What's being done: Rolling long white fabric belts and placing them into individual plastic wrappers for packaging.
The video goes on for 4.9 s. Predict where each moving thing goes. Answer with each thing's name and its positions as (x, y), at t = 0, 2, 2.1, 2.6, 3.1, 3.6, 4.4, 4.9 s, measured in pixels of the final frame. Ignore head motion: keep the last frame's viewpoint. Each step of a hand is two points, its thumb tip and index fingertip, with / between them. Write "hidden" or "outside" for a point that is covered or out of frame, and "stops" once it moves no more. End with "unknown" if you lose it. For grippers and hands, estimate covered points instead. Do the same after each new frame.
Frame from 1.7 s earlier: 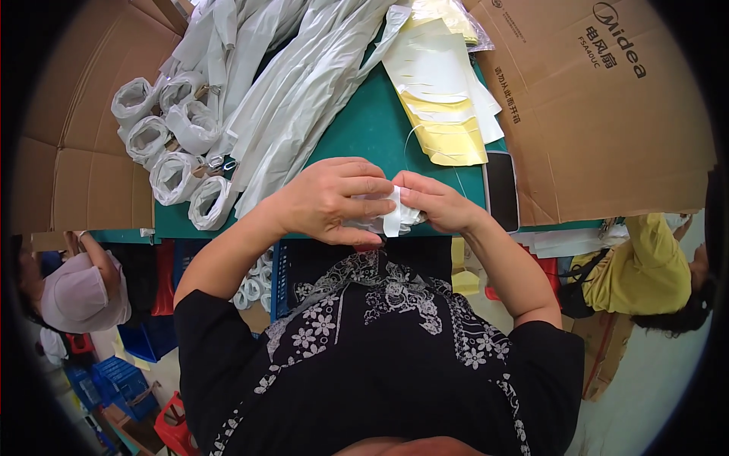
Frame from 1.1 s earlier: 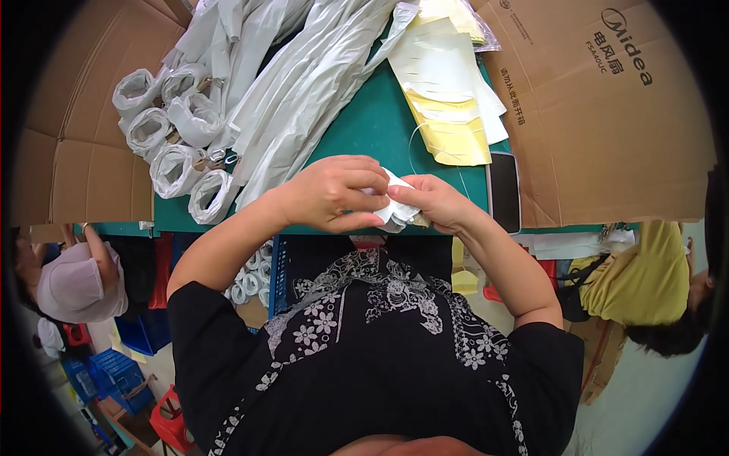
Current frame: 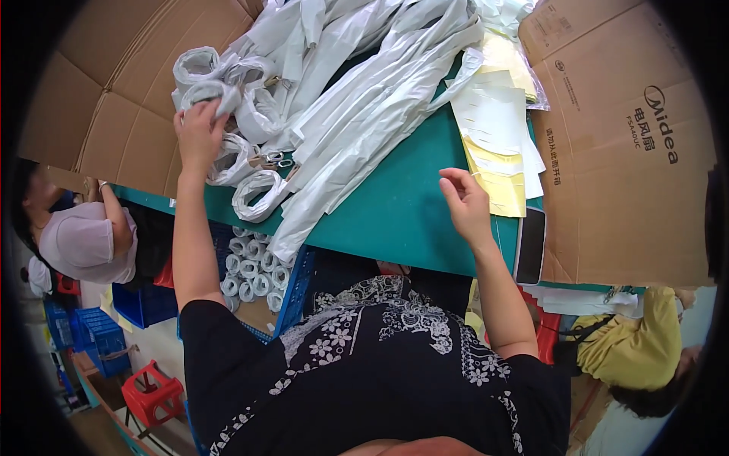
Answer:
white wrapped belt: (336, 173) (392, 189) (391, 190) (389, 195) (397, 176) (391, 166) (461, 126) (457, 136)
left hand: (228, 113)/(225, 96) (338, 259)/(340, 249) (340, 260)/(342, 250) (334, 283)/(340, 278) (341, 241)/(374, 250) (337, 246)/(350, 246) (363, 201)/(375, 195) (418, 212)/(430, 194)
right hand: (440, 185)/(443, 173) (410, 153)/(410, 152) (412, 152)/(410, 153) (420, 143)/(401, 150) (400, 151)/(392, 152) (420, 114)/(407, 107) (558, 21)/(565, 27) (477, 157)/(475, 189)

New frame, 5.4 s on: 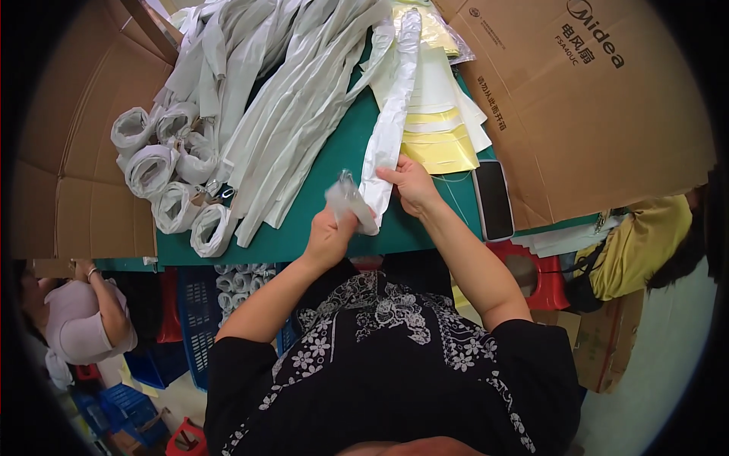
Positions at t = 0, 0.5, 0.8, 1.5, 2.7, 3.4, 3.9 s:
white wrapped belt: (385, 142) (376, 195) (377, 198) (387, 199) (371, 197) (375, 174) (410, 172)
left hand: (362, 217)/(369, 211) (370, 185)/(382, 199) (362, 173)/(380, 200) (384, 228)/(385, 220) (373, 211)/(376, 208) (375, 161)/(377, 154) (382, 133)/(401, 149)
right hand: (380, 163)/(372, 162) (390, 193)/(376, 194) (382, 200)/(380, 192) (391, 197)/(380, 179) (380, 198)/(370, 172) (403, 176)/(405, 150) (420, 198)/(426, 175)

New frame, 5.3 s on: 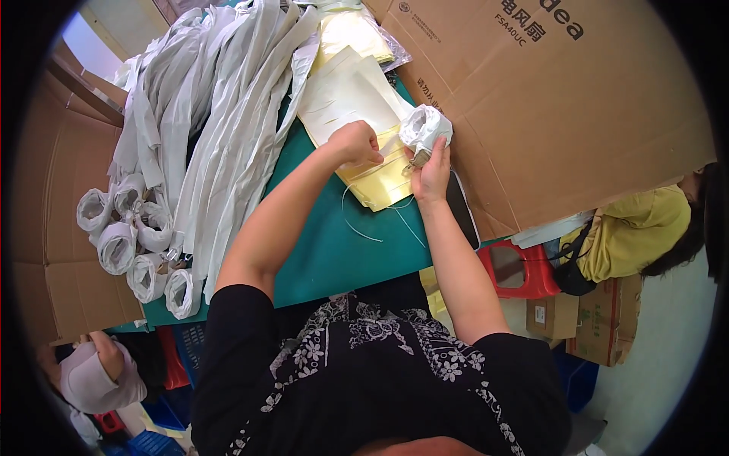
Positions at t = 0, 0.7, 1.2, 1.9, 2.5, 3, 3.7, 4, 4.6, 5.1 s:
white wrapped belt: (425, 130) (411, 131) (321, 171) (301, 195) (283, 211) (274, 228) (288, 210) (291, 223) (310, 262) (301, 253)
white adhesive strip: (387, 147) (229, 142) (302, 200) (276, 235) (279, 238) (281, 241) (303, 191) (292, 216) (305, 260) (296, 267)
left hand: (377, 162)/(367, 153) (207, 125)/(213, 117) (316, 201)/(308, 213) (288, 223)/(280, 224) (295, 256)/(296, 229) (287, 277)/(290, 231) (292, 241)/(279, 221) (294, 256)/(277, 230) (289, 270)/(294, 252) (290, 281)/(289, 261)
right hand: (446, 138)/(434, 125) (420, 134)/(409, 127) (346, 181)/(344, 167) (308, 223)/(310, 204) (292, 264)/(293, 234) (285, 279)/(304, 244) (295, 233)/(297, 219) (293, 254)/(305, 234) (307, 251)/(310, 258) (300, 239)/(307, 250)

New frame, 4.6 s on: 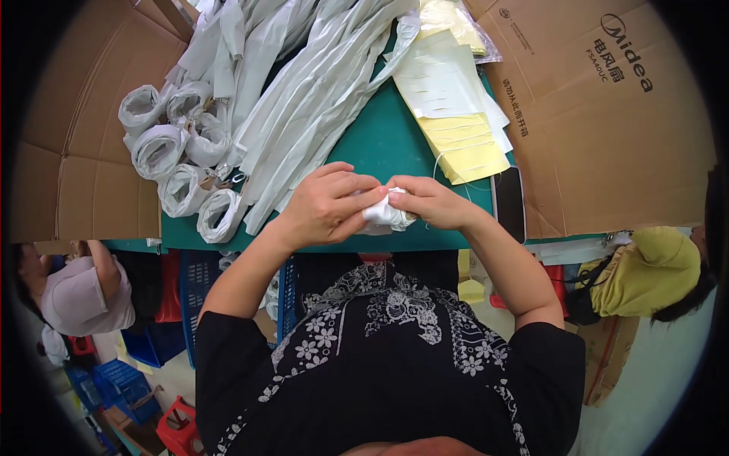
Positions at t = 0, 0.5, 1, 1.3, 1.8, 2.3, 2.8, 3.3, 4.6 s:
white wrapped belt: (385, 210) (376, 199) (354, 223) (232, 121) (157, 106) stops
white wrapped belt: hidden hidden (317, 140) (317, 140) (331, 131) (350, 136) (342, 148) (343, 161) (345, 163)
left hand: (368, 210)/(381, 193) (364, 222)/(374, 200) (345, 231)/(352, 184) (245, 137)/(232, 90) (275, 116)/(270, 106) (294, 163)/(298, 166) (299, 258)/(301, 250) (300, 254)/(310, 247) (319, 266)/(326, 253)
right hand: (389, 197)/(385, 206) (383, 184)/(382, 199) (357, 204)/(357, 202) (367, 167)/(369, 154) (335, 114)/(338, 128) (347, 115)/(348, 115) (352, 125)/(351, 124) (360, 128)/(352, 120) (352, 135)/(350, 141)

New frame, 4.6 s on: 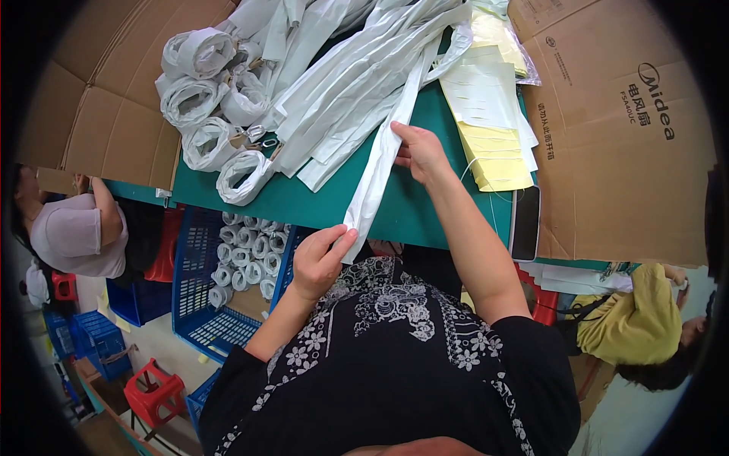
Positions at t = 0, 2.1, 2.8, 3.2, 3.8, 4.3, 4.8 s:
white wrapped belt: (385, 148) (331, 158) (462, 125) (458, 131) (436, 158) (428, 160) (440, 155)
left hand: (338, 245)/(350, 232) (119, 383)/(118, 384) (439, 202)/(460, 204) (431, 207)/(448, 208) (415, 216)/(419, 194) (381, 226)/(385, 201) (391, 234)/(418, 221)
right hand: (393, 124)/(389, 130) (433, 49)/(411, 49) (462, 130)/(456, 136) (467, 102)/(454, 100) (445, 146)/(427, 146) (431, 154)/(417, 151) (437, 147)/(421, 144)

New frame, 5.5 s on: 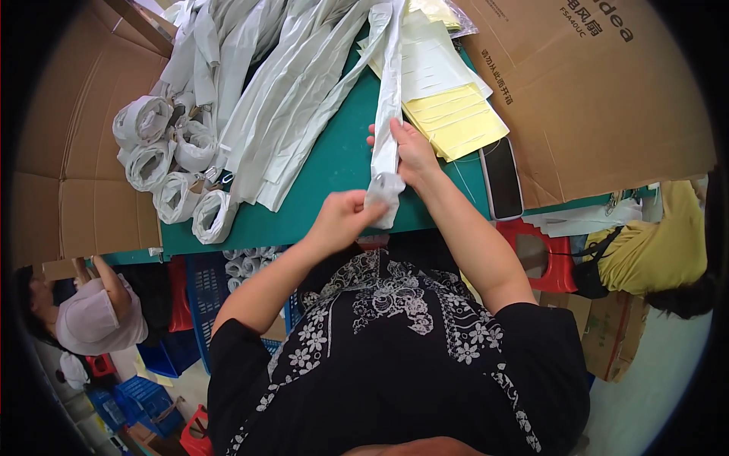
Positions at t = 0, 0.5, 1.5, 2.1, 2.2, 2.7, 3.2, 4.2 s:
white wrapped belt: (386, 154) (375, 188) (393, 177) (385, 155) (383, 158) (386, 171) (373, 173) (375, 194)
left hand: (383, 211)/(384, 210) (384, 169)/(396, 180) (389, 214)/(394, 200) (392, 194)/(386, 169) (390, 197)/(388, 179) (377, 192)/(373, 199) (384, 203)/(378, 181) (379, 193)/(385, 196)
right hand: (392, 119)/(377, 123) (392, 186)/(375, 175) (399, 175)/(381, 155) (394, 162)/(380, 173) (394, 164)/(378, 172) (386, 164)/(371, 151) (377, 180)/(369, 169) (395, 181)/(365, 160)

